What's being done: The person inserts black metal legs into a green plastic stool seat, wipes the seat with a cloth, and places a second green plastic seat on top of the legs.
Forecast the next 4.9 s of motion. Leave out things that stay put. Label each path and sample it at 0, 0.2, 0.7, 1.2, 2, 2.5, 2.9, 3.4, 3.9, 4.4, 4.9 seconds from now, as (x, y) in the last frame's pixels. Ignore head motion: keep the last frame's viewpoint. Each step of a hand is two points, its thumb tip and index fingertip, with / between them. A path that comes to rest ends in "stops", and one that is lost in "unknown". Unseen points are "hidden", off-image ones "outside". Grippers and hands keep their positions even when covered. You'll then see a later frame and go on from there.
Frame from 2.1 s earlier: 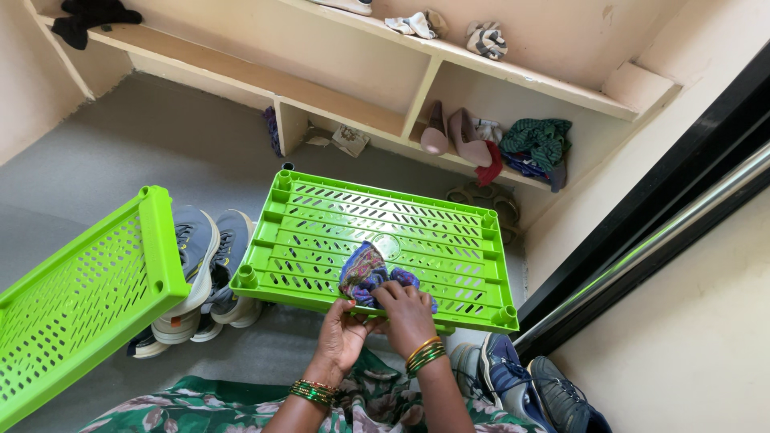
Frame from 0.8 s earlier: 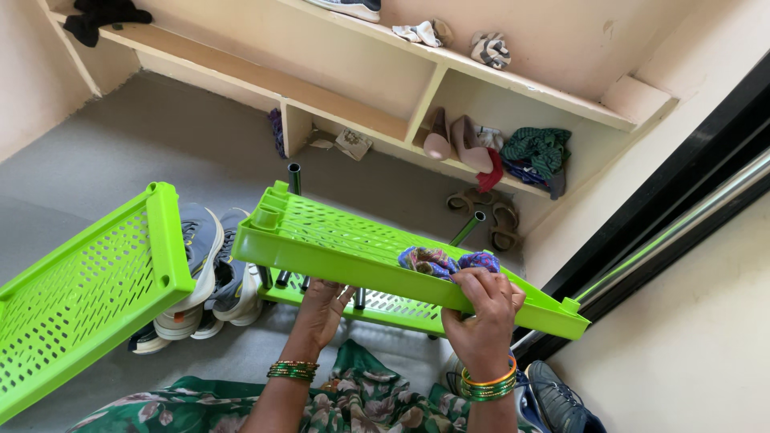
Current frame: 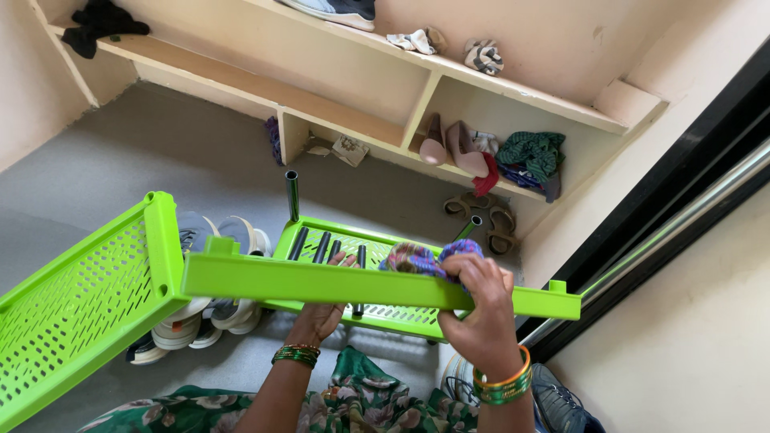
green perforated plastic seat panel: (383, 284) (386, 254) (384, 235) (383, 231) (383, 219) (394, 200) (399, 190) (397, 196) (386, 204) (380, 201) (378, 197)
purple patterned cloth: (430, 257) (447, 217) (482, 191) (577, 285) (414, 381) (395, 369) stops
left hand: (338, 269)/(343, 258) (343, 277)/(344, 270) (352, 280)/(350, 272) (355, 281)/(351, 273) (359, 281)/(354, 269) (360, 271)/(359, 259) (358, 267)/(362, 258) (257, 229)/(228, 213) (244, 211)/(235, 191) (242, 201)/(231, 182) (237, 192)/(228, 173)
right hand: (448, 311)/(447, 275) (453, 270)/(454, 230) (494, 224)/(508, 236) (568, 256)/(583, 242) (410, 358)/(406, 350) (447, 292)/(437, 277) (452, 283)/(446, 274) (461, 268)/(458, 265) (460, 254)/(452, 244) (456, 237)/(448, 228) (457, 218)/(445, 214)

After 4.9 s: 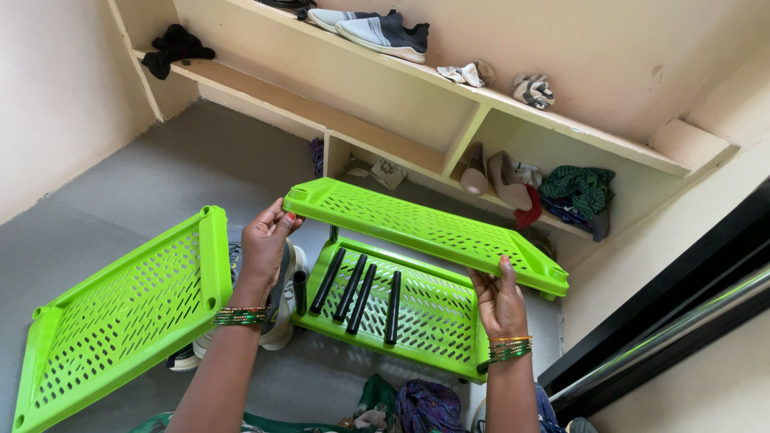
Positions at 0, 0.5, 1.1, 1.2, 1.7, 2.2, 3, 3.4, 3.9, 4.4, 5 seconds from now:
green perforated plastic seat panel: (426, 231) (439, 227) (444, 232) (442, 232) (429, 247) (423, 257) (420, 259) (413, 258) (413, 254) stops
left hand: (292, 215)/(284, 196) (301, 213)/(295, 194) (303, 220)/(301, 202) (304, 226)/(303, 209) (294, 257)/(300, 240) (299, 255)/(296, 258) (299, 257)/(299, 260) (300, 256)/(288, 244) (448, 337)/(461, 310) (463, 341)/(494, 318) (464, 333)/(486, 317)
right hand: (506, 259)/(492, 253) (523, 262)/(507, 255) (525, 265)/(509, 258) (522, 267)/(507, 261) (501, 294)/(496, 297) (484, 315)/(478, 315) (473, 320)/(465, 319) (471, 330)/(462, 331) (487, 354)/(519, 348) (492, 350)/(500, 345) (490, 351)/(498, 342)

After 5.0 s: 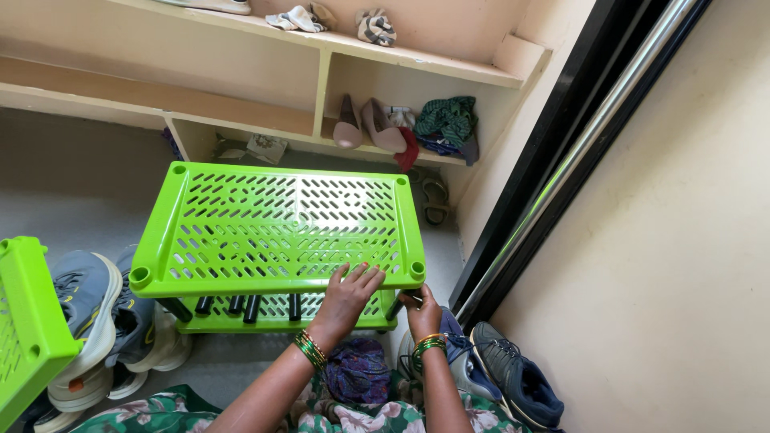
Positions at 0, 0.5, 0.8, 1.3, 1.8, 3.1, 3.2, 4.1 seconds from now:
green perforated plastic seat panel: (284, 227) (282, 226) (281, 227) (281, 235) (282, 238) (287, 263) stops
left hand: (363, 292)/(380, 269) (361, 294)/(377, 273) (365, 298)/(379, 273) (389, 292)/(408, 267) (379, 296)/(411, 276) (409, 246)/(397, 236) (413, 235)/(400, 213) (430, 245)/(418, 215)
right hand: (404, 298)/(410, 286) (406, 297)/(410, 279) (401, 295)/(409, 280) (398, 294)/(405, 283) (399, 296)/(407, 283) (431, 274)/(429, 267) (426, 268)/(435, 248) (424, 260)/(425, 243)

